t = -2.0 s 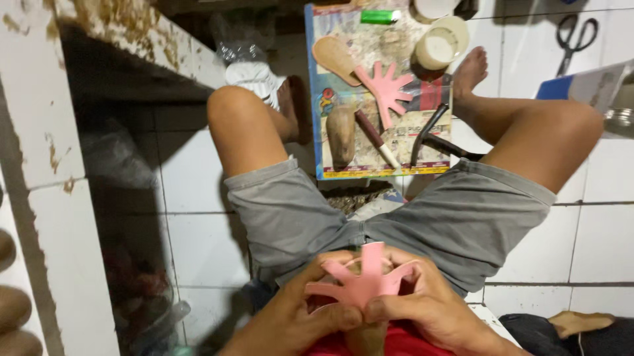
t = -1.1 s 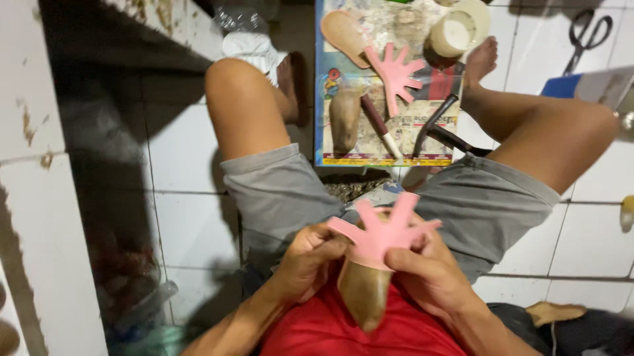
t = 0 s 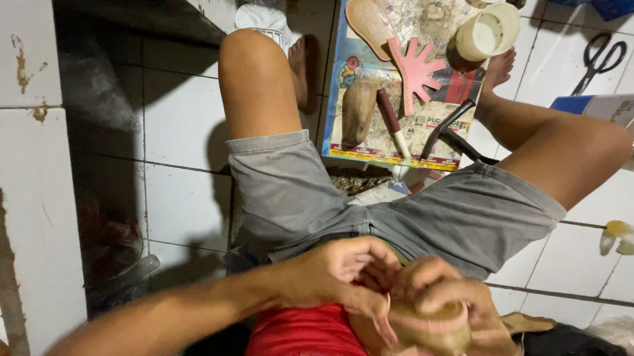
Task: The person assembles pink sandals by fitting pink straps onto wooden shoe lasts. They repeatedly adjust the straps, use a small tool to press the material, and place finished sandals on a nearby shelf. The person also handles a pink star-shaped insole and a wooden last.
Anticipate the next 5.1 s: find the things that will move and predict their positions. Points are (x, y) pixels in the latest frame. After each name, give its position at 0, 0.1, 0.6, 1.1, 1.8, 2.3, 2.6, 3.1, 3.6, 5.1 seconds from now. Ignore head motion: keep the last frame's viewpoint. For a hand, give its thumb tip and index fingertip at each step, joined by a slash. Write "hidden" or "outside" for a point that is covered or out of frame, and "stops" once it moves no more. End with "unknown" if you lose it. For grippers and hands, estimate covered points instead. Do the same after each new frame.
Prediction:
wooden last with pink sandal upper: (426, 324) (421, 336) (365, 285) (360, 291) (358, 299) (366, 306) (375, 318) (369, 324) (340, 297) (348, 299)
left hand: (375, 309)/(394, 276) (374, 333)/(397, 307) (359, 296)/(353, 225) (361, 286)/(356, 253) (354, 303)/(352, 267) (360, 313)/(359, 273) (361, 341)/(364, 299) (366, 341)/(355, 303) (321, 285)/(327, 254) (345, 300)/(350, 261)
right hand: (459, 345)/(425, 307) outside/(428, 337) (371, 307)/(378, 217) (384, 244)/(394, 239) (377, 250)/(377, 246) (394, 289)/(384, 265) (406, 320)/(391, 300) (398, 322)/(384, 300) (376, 268)/(365, 257) (379, 257)/(375, 265)

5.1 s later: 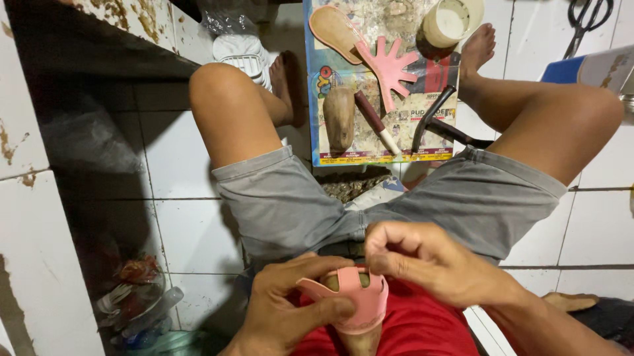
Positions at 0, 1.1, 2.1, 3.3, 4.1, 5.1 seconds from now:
wooden last with pink sandal upper: (355, 309) (401, 307) (391, 313) (356, 203) (396, 275) hidden
pink ankle strap: hidden hidden hidden hidden (417, 187) (598, 85)
left hand: (350, 310)/(351, 269) (369, 277)/(375, 280) (371, 292)/(369, 294) (366, 237)/(369, 169) (363, 207)/(374, 189) (402, 117)/(386, 136)
right hand: (379, 261)/(378, 269) (426, 305)/(407, 261) (412, 330)/(409, 221) (479, 159)/(513, 133) (448, 178)/(441, 184) (594, 119)/(592, 110)

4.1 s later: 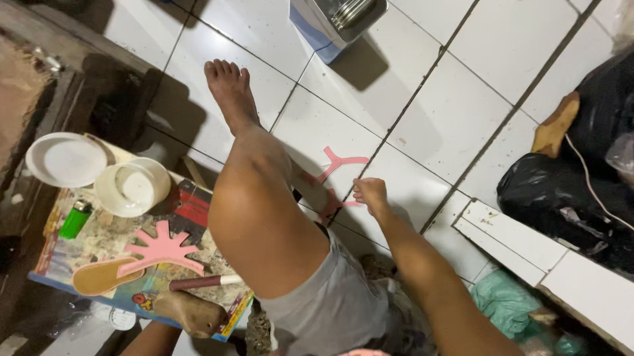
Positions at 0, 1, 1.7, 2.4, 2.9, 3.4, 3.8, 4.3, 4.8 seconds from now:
wooden last with pink sandal upper: (365, 353) hidden outside outside outside (337, 332) outside outside outside
pink ankle strap: (334, 205) (278, 102) outside outside (262, 280) (269, 330) outside outside outside
left hand: (292, 323)/(283, 299) (220, 261)/(245, 254) outside/(205, 353) outside outside/(155, 348) (339, 335)/(318, 283) outside/(169, 318) outside/(174, 350) outside/(183, 341)
right hand: (345, 169)/(347, 178) (319, 112)/(309, 106) outside outside (281, 272)/(275, 259) (306, 318)/(296, 311) outside outside outside/(212, 337)

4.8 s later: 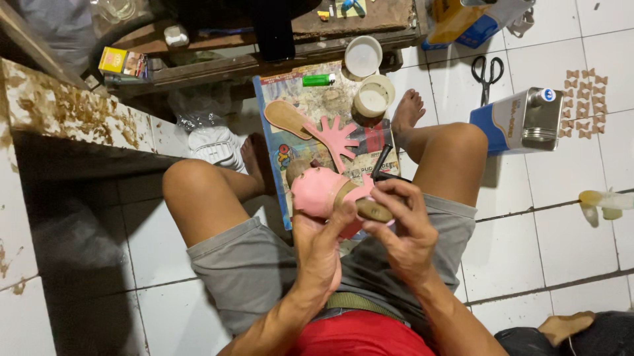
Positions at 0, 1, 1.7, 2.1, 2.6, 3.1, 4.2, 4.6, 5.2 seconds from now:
wooden last with pink sandal upper: (337, 198) (323, 215) (325, 213) (344, 168) (356, 161) (339, 161) (259, 220) (259, 223) (273, 236)
pink ankle strap: (357, 198) (343, 209) (349, 217) (360, 192) (366, 188) (347, 188) (269, 220) (267, 230) (287, 241)
left hand: (340, 204)/(338, 184) (333, 224)/(329, 200) (344, 243)/(322, 199) (357, 201)/(337, 184) (356, 201)/(341, 189) (346, 205)/(326, 197) (265, 219)/(256, 214) (270, 222)/(260, 216) (282, 256)/(269, 232)
right hand: (363, 226)/(374, 192) (350, 245)/(358, 209) (358, 240)/(369, 211) (383, 190)/(377, 177) (388, 192)/(374, 185) (369, 192)/(351, 177) (267, 193)/(257, 186) (264, 212)/(269, 203) (284, 249)/(275, 184)

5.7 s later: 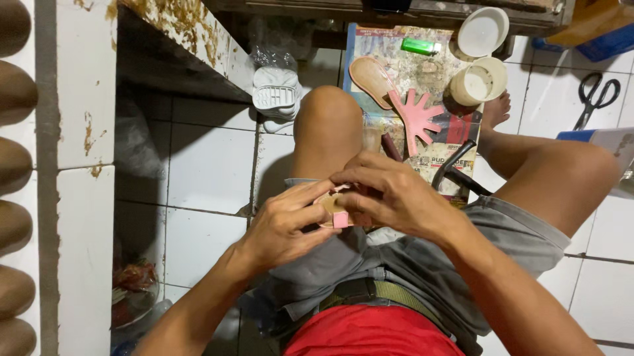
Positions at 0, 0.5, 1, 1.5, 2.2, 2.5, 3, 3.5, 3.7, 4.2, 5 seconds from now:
wooden last with pink sandal upper: (342, 208) (362, 199) (361, 170) (381, 179) (351, 171) (344, 179) (347, 184) (351, 186) (363, 153) (390, 147) (363, 151)
pink ankle strap: (341, 219) (339, 212) (361, 179) (374, 207) (342, 184) (344, 187) (346, 194) (349, 196) (338, 163) (365, 178) (351, 182)
left hand: (332, 230)/(322, 218) (335, 229)/(321, 215) (312, 204)/(358, 189) (334, 205)/(380, 199) (342, 198)/(328, 186) (339, 199)/(326, 189) (340, 205)/(332, 192) (344, 203)/(340, 168) (355, 189)/(325, 170) (367, 181)/(361, 128) (357, 150)/(353, 112)
right hand: (343, 205)/(338, 180) (370, 190)/(353, 161) (350, 126)/(343, 140) (374, 140)/(366, 150) (365, 184)/(362, 140) (345, 165)/(345, 152) (364, 194)/(346, 175) (351, 173)/(344, 151) (408, 144)/(406, 118) (400, 178)/(394, 137) (378, 147)/(374, 113)

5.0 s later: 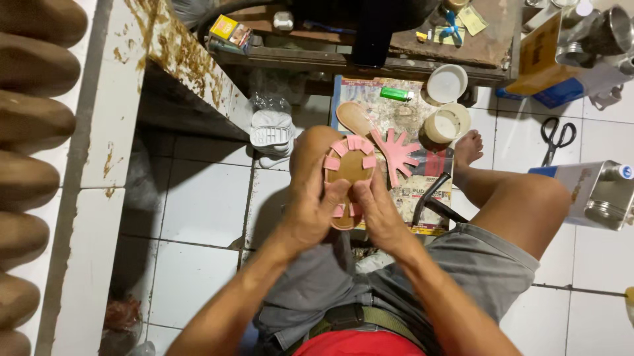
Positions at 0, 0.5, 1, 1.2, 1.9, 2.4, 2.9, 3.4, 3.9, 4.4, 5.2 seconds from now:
wooden last with pink sandal upper: (349, 181) (336, 183) (336, 191) (327, 185) (306, 176) (324, 173) (336, 170) (338, 170) (330, 174) stops
pink ankle strap: (339, 210) (326, 209) (319, 206) (316, 204) (307, 200) (322, 196) (324, 197) (326, 197) (328, 198) (334, 207) (325, 205)
maroon and white pressing tool: hidden hidden hidden hidden (383, 185) (358, 187) (328, 196) (345, 200) (362, 201) (367, 188) (348, 182)
left hand: (343, 180)/(339, 148) (333, 170)/(338, 155) (344, 186)/(337, 175) (334, 202)/(335, 169) (279, 153)/(304, 158) (313, 152)/(323, 147) (325, 150)/(331, 142) (326, 150)/(333, 143) (318, 152)/(333, 153) (324, 158)/(332, 151) (310, 158)/(328, 174)
right hand: (362, 178)/(358, 149) (350, 166)/(339, 143) (345, 185)/(341, 169) (350, 180)/(345, 158) (382, 205)/(378, 191) (362, 204)/(356, 182) (364, 208)/(359, 187) (365, 216)/(364, 194) (368, 210)/(365, 188) (376, 201)/(376, 180) (362, 195)/(362, 175)

